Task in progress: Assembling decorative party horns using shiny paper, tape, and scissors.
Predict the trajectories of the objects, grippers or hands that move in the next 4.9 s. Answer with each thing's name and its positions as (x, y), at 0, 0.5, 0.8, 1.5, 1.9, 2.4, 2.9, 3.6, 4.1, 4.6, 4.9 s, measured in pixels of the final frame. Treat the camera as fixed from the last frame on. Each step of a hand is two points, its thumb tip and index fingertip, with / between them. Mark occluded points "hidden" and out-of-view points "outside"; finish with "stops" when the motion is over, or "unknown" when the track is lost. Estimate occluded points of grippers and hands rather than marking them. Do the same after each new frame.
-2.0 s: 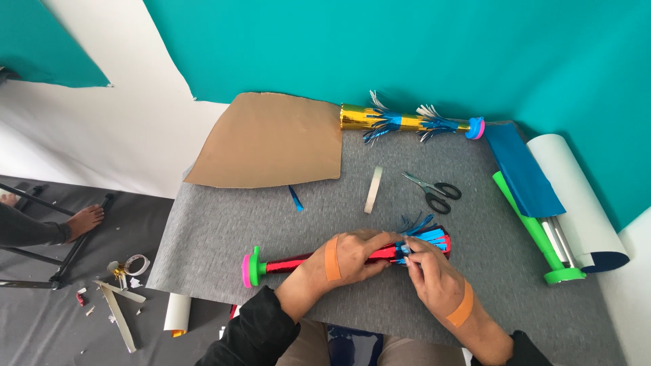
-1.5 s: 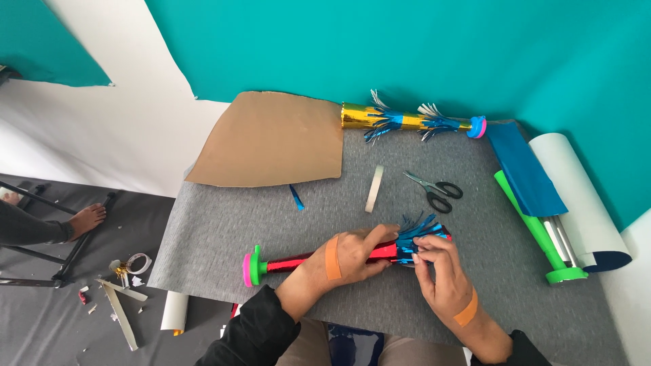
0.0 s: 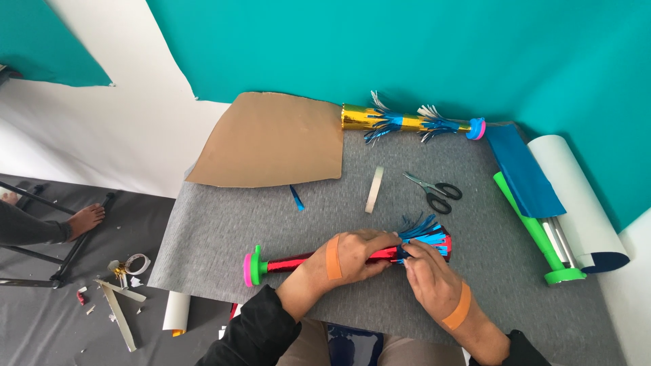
red party horn with blue fringe: (374, 254) (375, 255) (375, 256) (374, 245) (372, 242) (428, 204) (451, 154) (397, 145) (404, 146) stops
shiny blue foil sheet: (523, 172) (523, 172) (523, 172) (523, 172) (523, 172) (523, 172) (523, 172) (523, 172) (514, 150) (522, 161) (524, 164)
left hand: (387, 263)/(398, 238) (387, 263)/(398, 243) (387, 261)/(398, 242) (387, 257)/(396, 230) (384, 244)/(393, 217) (435, 222)/(402, 151) (379, 254)/(362, 211) (366, 272)/(355, 254) (364, 272)/(356, 254) stops
right hand: (408, 263)/(411, 266) (407, 270)/(409, 276) (402, 270)/(404, 274) (399, 267)/(402, 254) (404, 283)/(408, 268) (378, 294)/(397, 243) (453, 230)/(453, 220) (430, 162)/(431, 146) (489, 178)/(509, 161) (536, 196)/(541, 182) (533, 191)/(543, 181)

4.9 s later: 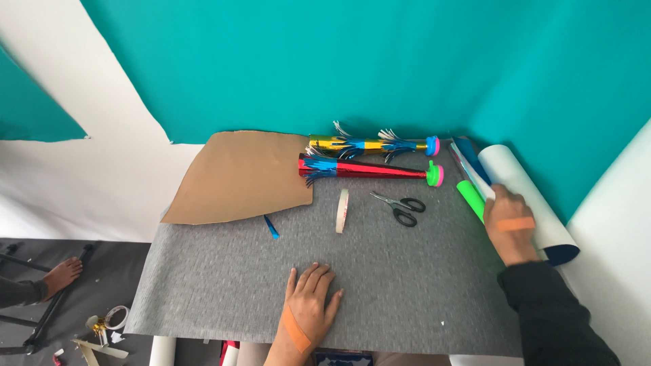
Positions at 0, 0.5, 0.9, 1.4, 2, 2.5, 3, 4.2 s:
shiny blue foil sheet: (475, 175) (381, 279) (388, 313) (374, 344) (390, 321) (388, 320) (396, 349) (396, 339)
left hand: (339, 292)/(333, 274) (371, 320)/(390, 299) (376, 330)/(372, 340) (349, 310)/(365, 292) (375, 330)/(375, 337) (374, 328)/(365, 344) (378, 356)/outside (385, 358)/(373, 308)
right hand: (490, 198)/(497, 188) (391, 345)/(386, 349) (435, 354)/(451, 283) (420, 331)/(401, 341) (412, 307)/(407, 299) (412, 306)/(417, 284) (409, 318)/(408, 316) (420, 312)/(417, 315)

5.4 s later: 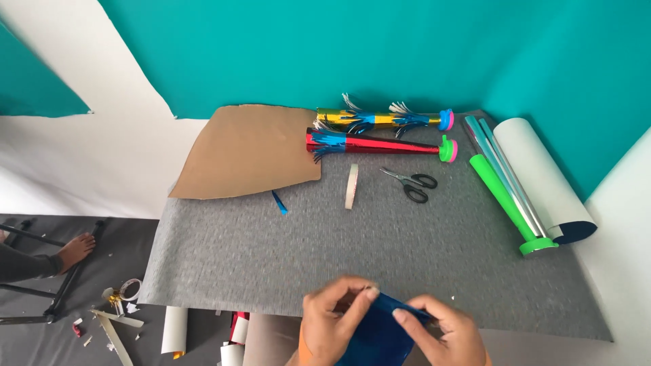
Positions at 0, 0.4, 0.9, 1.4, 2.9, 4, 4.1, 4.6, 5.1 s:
shiny blue foil sheet: (382, 331) (405, 304) (401, 300) (403, 289) (391, 310) (354, 243) (359, 231) (371, 190) (363, 154)
roll of clear tape: (351, 186) (351, 186) (351, 186) (351, 186) (351, 186) (452, 193) (474, 203) stops
black-handled scissors: (410, 181) (410, 181) (410, 181) (410, 181) (410, 181) (410, 181) (410, 181) (411, 182) (410, 155)
left hand: (373, 295)/(372, 283) (368, 305)/(366, 313) (359, 287)/(362, 299) (359, 295)/(359, 283) (351, 287)/(352, 301) (317, 216)/(315, 230) (330, 202)/(325, 212) (345, 182)/(343, 178) (344, 166)/(346, 160)
right hand: (402, 315)/(404, 309) (440, 285)/(435, 295) (446, 288)/(435, 286) (414, 301)/(412, 286) (428, 295)/(422, 305) (435, 211)/(441, 206) (453, 213)/(464, 221) (417, 195)/(417, 177) (405, 171)/(409, 158)

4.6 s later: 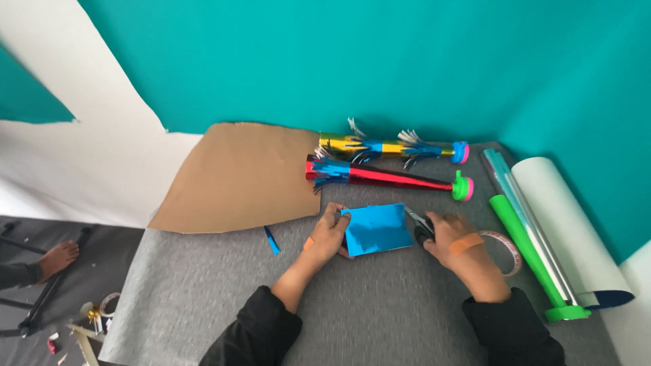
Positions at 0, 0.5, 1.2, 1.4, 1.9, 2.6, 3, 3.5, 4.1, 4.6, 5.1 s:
shiny blue foil sheet: (377, 229) (371, 192) (363, 181) (352, 167) (381, 182) (381, 184) (374, 185) (384, 189) (386, 194) (392, 201) (396, 206)
black-handled scissors: (423, 226) (425, 200) (398, 217) (377, 246) (375, 249) stops
left hand: (348, 219)/(347, 212) (348, 206)/(351, 198) (347, 204)/(344, 194) (334, 196)/(335, 188) (356, 210)/(349, 215) (355, 210)/(358, 204) (343, 200)/(347, 197) (348, 204)/(353, 202) (353, 206)/(358, 204) (348, 203)/(358, 208) (353, 205)/(365, 209)
right hand: (428, 237)/(429, 216) (417, 215)/(421, 198) (386, 238)/(388, 221) (370, 267)/(365, 251) (372, 272)/(366, 258) (377, 273)/(367, 253) stops

